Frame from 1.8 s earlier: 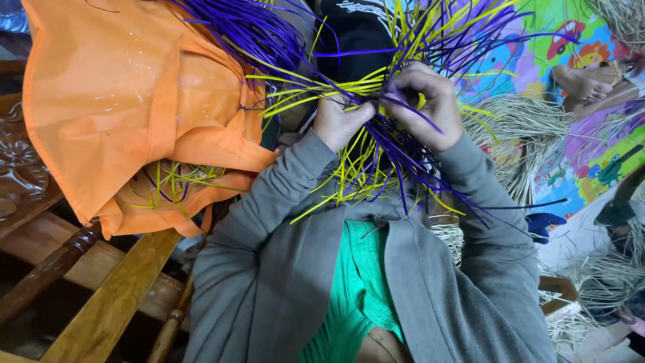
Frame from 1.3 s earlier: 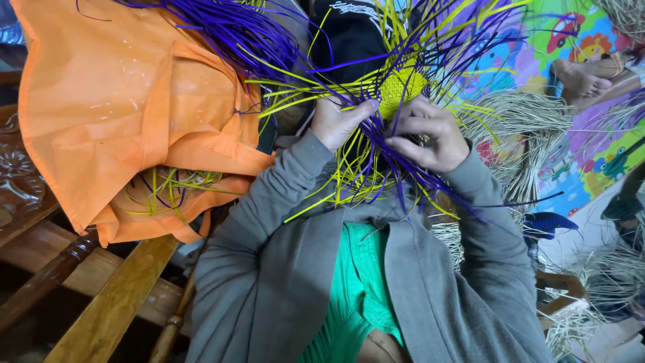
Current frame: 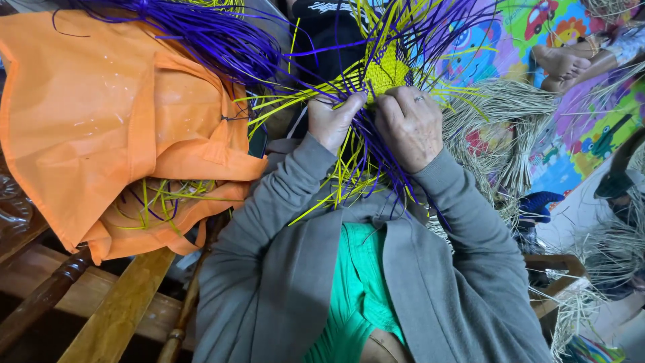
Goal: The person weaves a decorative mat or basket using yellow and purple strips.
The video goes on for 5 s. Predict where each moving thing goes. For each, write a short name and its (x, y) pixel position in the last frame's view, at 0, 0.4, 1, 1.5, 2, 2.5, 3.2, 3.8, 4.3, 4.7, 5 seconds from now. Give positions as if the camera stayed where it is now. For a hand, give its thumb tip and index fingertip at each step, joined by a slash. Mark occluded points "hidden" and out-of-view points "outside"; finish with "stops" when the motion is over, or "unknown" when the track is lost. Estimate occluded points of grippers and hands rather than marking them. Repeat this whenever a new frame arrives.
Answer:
yellow and purple woven piece: (383, 81) (379, 79) (380, 71) (376, 75) (386, 70) (392, 63) (389, 67) (388, 64) (395, 62) stops
left hand: (363, 94)/(364, 87) (359, 94)/(358, 89) (356, 86)/(355, 78) (349, 81)/(348, 71) (362, 78)/(362, 66) (355, 80)/(361, 80) (347, 90)/(352, 88) (351, 93)/(348, 96) (354, 88)/(357, 86) (354, 90)/(355, 86) (356, 94)/(357, 88)
right hand: (376, 112)/(380, 102) (373, 113)/(375, 102) (371, 105)/(377, 98) (484, 114)/(491, 110) (555, 101)/(576, 102) (374, 94)/(388, 80) (374, 101)/(370, 78) (358, 89)/(355, 74) (370, 108)/(369, 97) (374, 111)/(377, 98) (372, 107)/(379, 94)

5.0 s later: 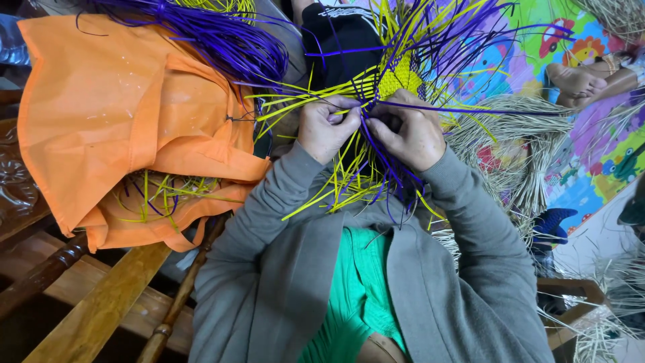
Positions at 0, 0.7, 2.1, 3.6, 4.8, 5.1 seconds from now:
right hand: (372, 124)/(378, 112) (367, 131)/(371, 120) (416, 123)/(404, 124) (375, 134)/(374, 124) (396, 130)/(389, 120) (387, 134)/(385, 123)

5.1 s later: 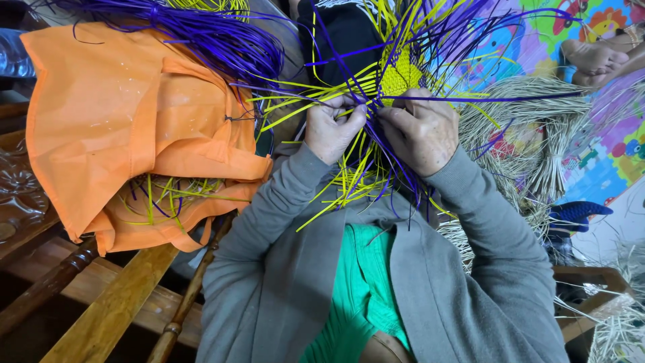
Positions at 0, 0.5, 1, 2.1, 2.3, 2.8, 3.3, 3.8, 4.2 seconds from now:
right hand: (384, 124)/(381, 113) (387, 121)/(386, 110) (381, 118)/(384, 110) (367, 107)/(369, 91) (372, 123)/(372, 113) (381, 152)/(384, 141) (380, 122)/(387, 114) (387, 119)/(386, 102) (366, 98)/(373, 85)

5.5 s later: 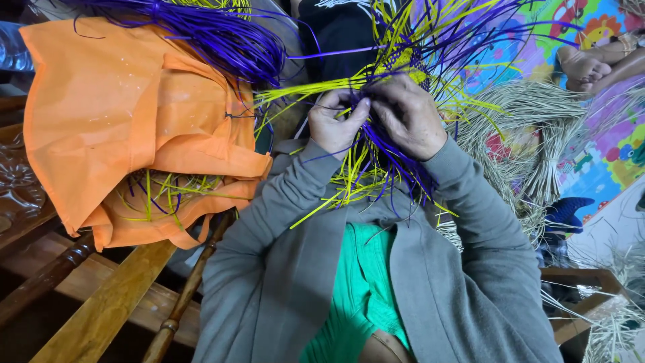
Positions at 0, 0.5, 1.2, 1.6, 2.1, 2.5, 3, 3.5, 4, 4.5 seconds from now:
yellow and purple woven piece: (401, 81) (399, 79) (396, 78) (394, 78) (396, 89) (392, 94) (391, 82) (393, 81) (395, 92) (395, 88)
left hand: (367, 102)/(364, 99) (370, 104)/(366, 98) (371, 104)/(365, 90) (367, 105)/(362, 94) (365, 102)/(361, 105) (348, 113)/(348, 114) (341, 117)/(337, 110) (342, 114)/(349, 112) (352, 110)/(356, 110) (355, 109)/(359, 110)
right hand: (376, 106)/(371, 89) (380, 108)/(377, 87) (382, 110)/(377, 89) (372, 112)/(370, 94) (368, 128)/(366, 119) (334, 163)/(321, 139) (386, 116)/(376, 94) (387, 117)/(368, 100) (424, 98)/(394, 92) (391, 124)/(383, 95)

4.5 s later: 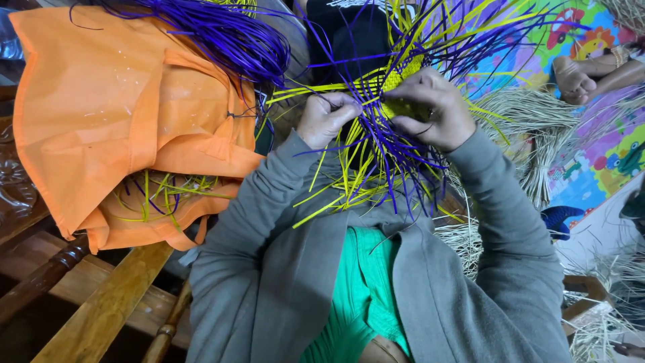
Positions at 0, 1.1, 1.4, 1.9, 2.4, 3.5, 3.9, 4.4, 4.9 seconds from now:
right hand: (395, 125)/(388, 95) (369, 105)/(370, 91) (372, 114)/(370, 101) (368, 97)/(367, 86) (374, 108)/(377, 92) (380, 108)/(386, 85) (371, 105)/(375, 90) (372, 103)/(369, 94) (369, 104)/(370, 89)

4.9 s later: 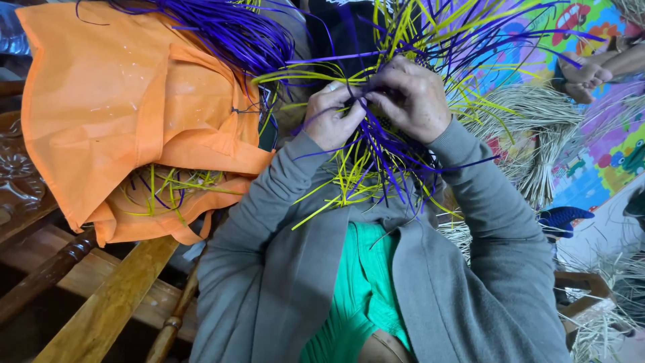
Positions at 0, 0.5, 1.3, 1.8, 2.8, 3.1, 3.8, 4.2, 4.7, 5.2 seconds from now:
yellow and purple woven piece: (395, 83) (392, 83) (381, 83) (387, 90) (371, 76) (377, 80) (380, 91) (382, 92) (377, 76) (368, 77)
left hand: (361, 100)/(360, 96) (361, 103)/(363, 99) (357, 100)/(358, 96) (361, 95)/(362, 94) (350, 103)/(353, 90) (354, 100)/(349, 95) (355, 98)/(349, 96) (357, 98)/(352, 102) (322, 98)/(324, 95) (279, 92)/(272, 86)
right hand: (372, 100)/(373, 85) (364, 92)/(362, 81) (368, 107)/(375, 96) (441, 183)/(434, 174) (359, 105)/(360, 95) (360, 128)/(366, 117) (287, 187)/(283, 176) (288, 187)/(287, 177) (372, 105)/(365, 84) (362, 113)/(357, 87)

